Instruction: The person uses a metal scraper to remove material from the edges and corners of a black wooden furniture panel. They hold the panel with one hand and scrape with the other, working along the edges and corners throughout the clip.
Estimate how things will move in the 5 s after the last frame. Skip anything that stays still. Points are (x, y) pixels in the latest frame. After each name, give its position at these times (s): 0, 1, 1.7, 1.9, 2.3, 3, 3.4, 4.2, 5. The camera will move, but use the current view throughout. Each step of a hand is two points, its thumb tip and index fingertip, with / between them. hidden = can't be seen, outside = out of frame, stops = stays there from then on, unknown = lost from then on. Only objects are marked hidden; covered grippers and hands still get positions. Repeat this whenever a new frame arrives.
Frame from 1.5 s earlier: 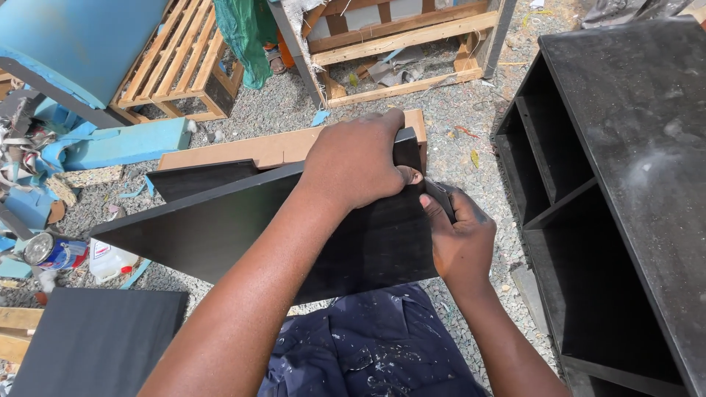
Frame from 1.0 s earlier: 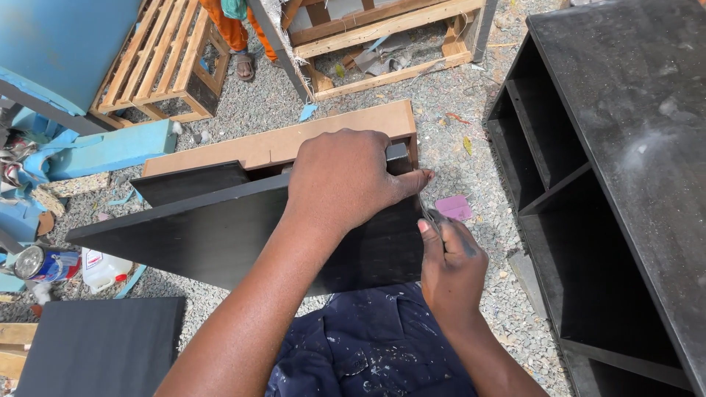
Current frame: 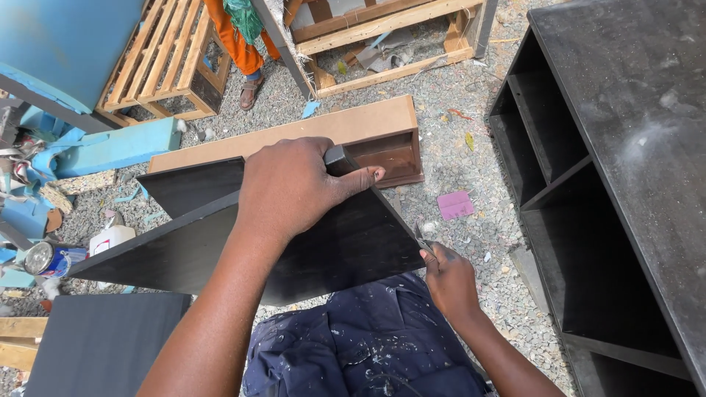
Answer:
black wooden panel: (281, 238) (260, 247) (254, 249) (249, 250) (242, 258) (238, 267) (241, 277) (233, 287) (231, 293)
metal scraper: (425, 244) (344, 266) (388, 212) (374, 202) (361, 201) (347, 197) (402, 242) (380, 233) (392, 228)
left hand: (380, 176)/(321, 182) (333, 152)/(301, 201) (315, 149)/(302, 195) (315, 153)/(303, 197) (295, 149)/(300, 202) (285, 146)/(298, 196) (257, 172)/(252, 227) (307, 197)/(284, 221) (363, 183)/(314, 215)
right hand: (424, 252)/(434, 242) (350, 272)/(367, 286) (397, 236)/(398, 220) (375, 224)/(374, 217) (364, 217)/(369, 221) (353, 216)/(355, 231) (416, 269)/(426, 262) (384, 258)/(379, 269) (385, 238)/(390, 228)

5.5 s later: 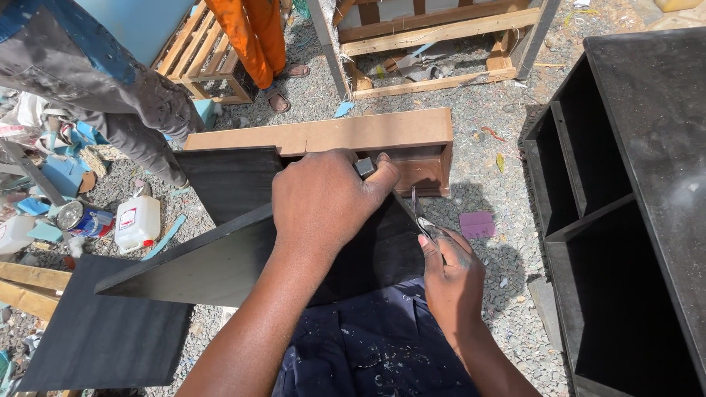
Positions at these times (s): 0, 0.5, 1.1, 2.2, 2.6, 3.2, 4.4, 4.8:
black wooden panel: (285, 249) (291, 252) (289, 250) (284, 246) (278, 252) (304, 237) (306, 211) (287, 236)
metal scraper: (422, 218) (419, 283) (480, 217) (436, 237) (422, 216) (470, 192) (425, 215) (418, 217)
left hand: (380, 163)/(346, 191) (381, 173)/(351, 197) (379, 176)/(349, 201) (363, 160)/(334, 166) (382, 164)/(351, 168) (476, 155)/(438, 125) (377, 119)/(368, 123) (353, 148)/(341, 157)
right hand: (424, 239)/(427, 231) (424, 288)/(433, 279) (489, 226)/(494, 225) (444, 251)/(443, 257) (402, 214)/(414, 201) (450, 193)/(455, 183) (430, 226)/(443, 210) (422, 245)/(416, 234)

